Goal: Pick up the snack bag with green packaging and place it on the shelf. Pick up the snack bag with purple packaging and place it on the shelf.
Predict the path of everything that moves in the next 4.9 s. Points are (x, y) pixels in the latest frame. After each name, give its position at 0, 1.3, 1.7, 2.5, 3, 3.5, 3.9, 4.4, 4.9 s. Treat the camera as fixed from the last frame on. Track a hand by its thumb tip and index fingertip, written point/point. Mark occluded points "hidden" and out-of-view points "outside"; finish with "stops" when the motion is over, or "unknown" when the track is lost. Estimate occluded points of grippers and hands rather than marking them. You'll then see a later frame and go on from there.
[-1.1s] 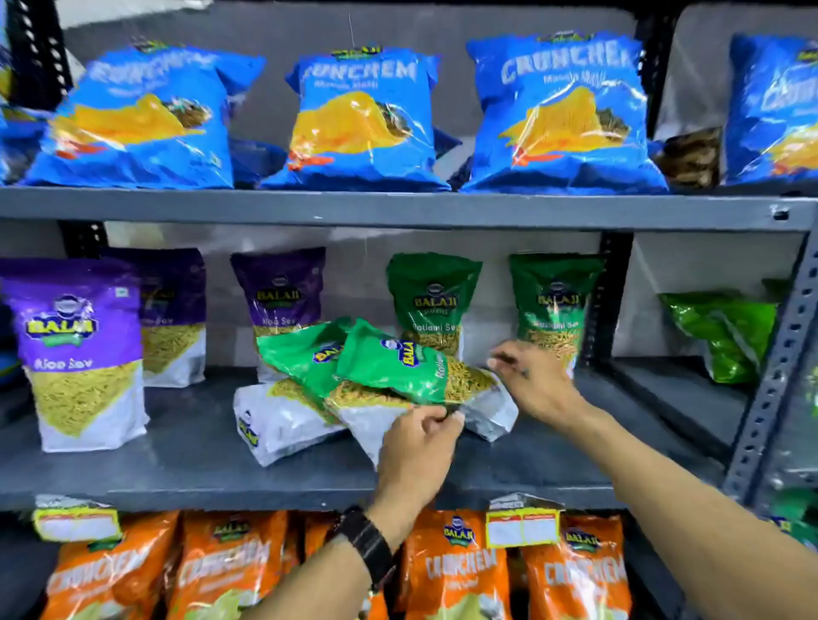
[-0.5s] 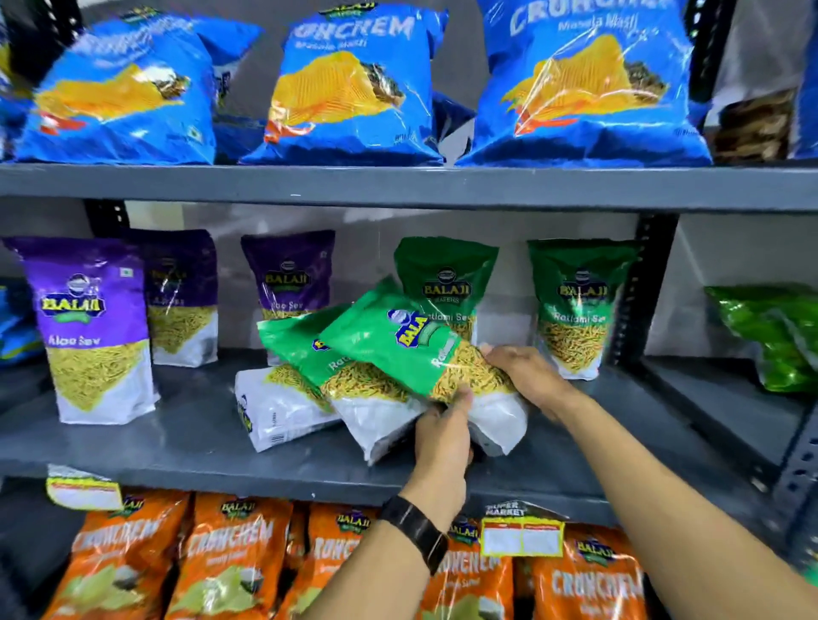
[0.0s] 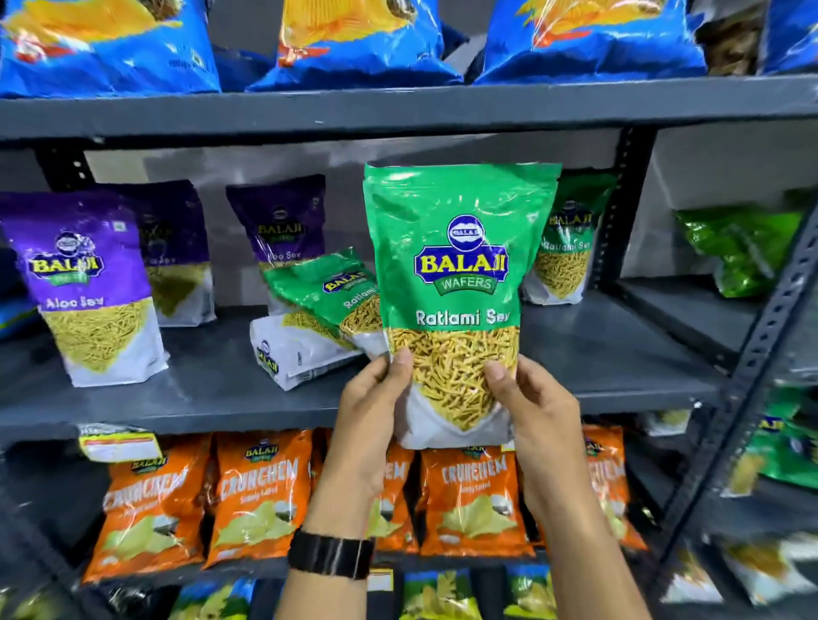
green Balaji Ratlami Sev bag: (458, 304) (563, 268) (574, 270) stops
green Balaji Ratlami Sev bag: (343, 300) (343, 300) (362, 309) (370, 313) (438, 273) (442, 280) stops
purple Balaji Aloo Sev bag: (304, 341) (304, 341) (304, 341) (304, 341) (304, 341) (304, 341) (323, 334) (296, 343) (270, 337)
left hand: (413, 352)/(421, 351) (459, 308)/(458, 284) (382, 313)/(378, 348) (355, 397)/(344, 353) (423, 335)/(415, 308) (383, 329)/(378, 293) (284, 318)/(284, 327) (271, 347)/(283, 355) (217, 409)/(232, 375)
right hand: (493, 366)/(483, 355) (530, 319)/(528, 310) (407, 294)/(409, 314) (427, 373)/(418, 354) (467, 313)/(467, 297) (476, 333)/(481, 318) (334, 342)/(345, 350) (305, 366)/(314, 349) (307, 445)/(326, 368)

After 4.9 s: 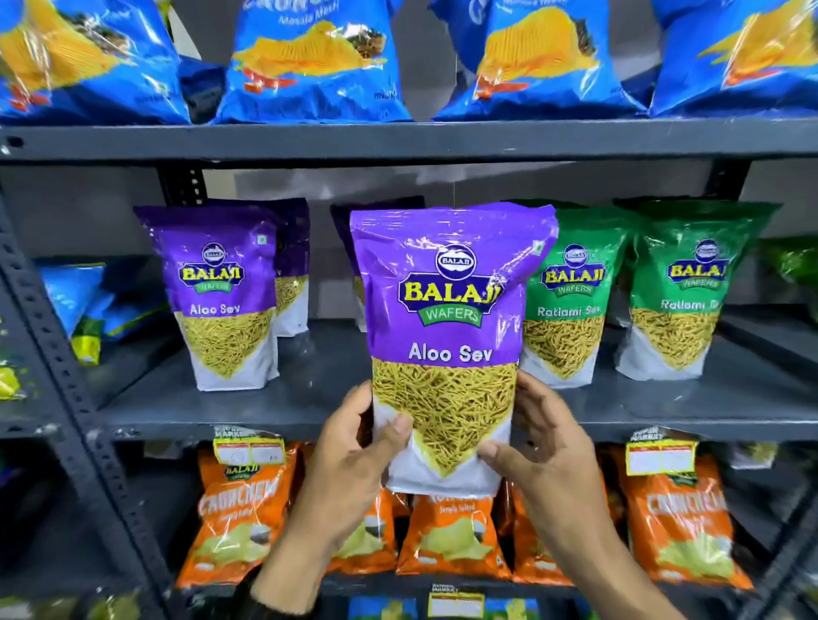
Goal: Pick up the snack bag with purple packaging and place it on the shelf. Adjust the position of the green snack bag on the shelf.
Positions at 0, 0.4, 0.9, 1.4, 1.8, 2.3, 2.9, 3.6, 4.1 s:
green Balaji Ratlami Sev bag: (684, 291) (684, 291) (684, 291) (684, 291) (684, 291) (684, 291) (684, 291) (687, 294) (701, 295)
green Balaji Ratlami Sev bag: (569, 299) (569, 299) (569, 299) (569, 299) (569, 299) (557, 302) (603, 293) (564, 298) (564, 298)
purple Balaji Aloo Sev bag: (447, 349) (407, 307) (373, 312) (367, 307) stops
left hand: (406, 417)/(413, 384) (378, 361)/(388, 340) (359, 373)/(350, 364) (350, 361)/(337, 367) (336, 355)/(338, 338) (557, 367)/(535, 343) (586, 357)/(555, 314) (704, 354)/(638, 330) (706, 357)/(678, 339)
right hand: (482, 458)/(502, 382) (433, 385)/(448, 323) (398, 377)/(402, 344) (389, 361)/(403, 350) (462, 370)/(469, 341) (578, 373)/(596, 334) (650, 376)/(648, 338) (707, 358)/(716, 320) (721, 361)/(736, 322)

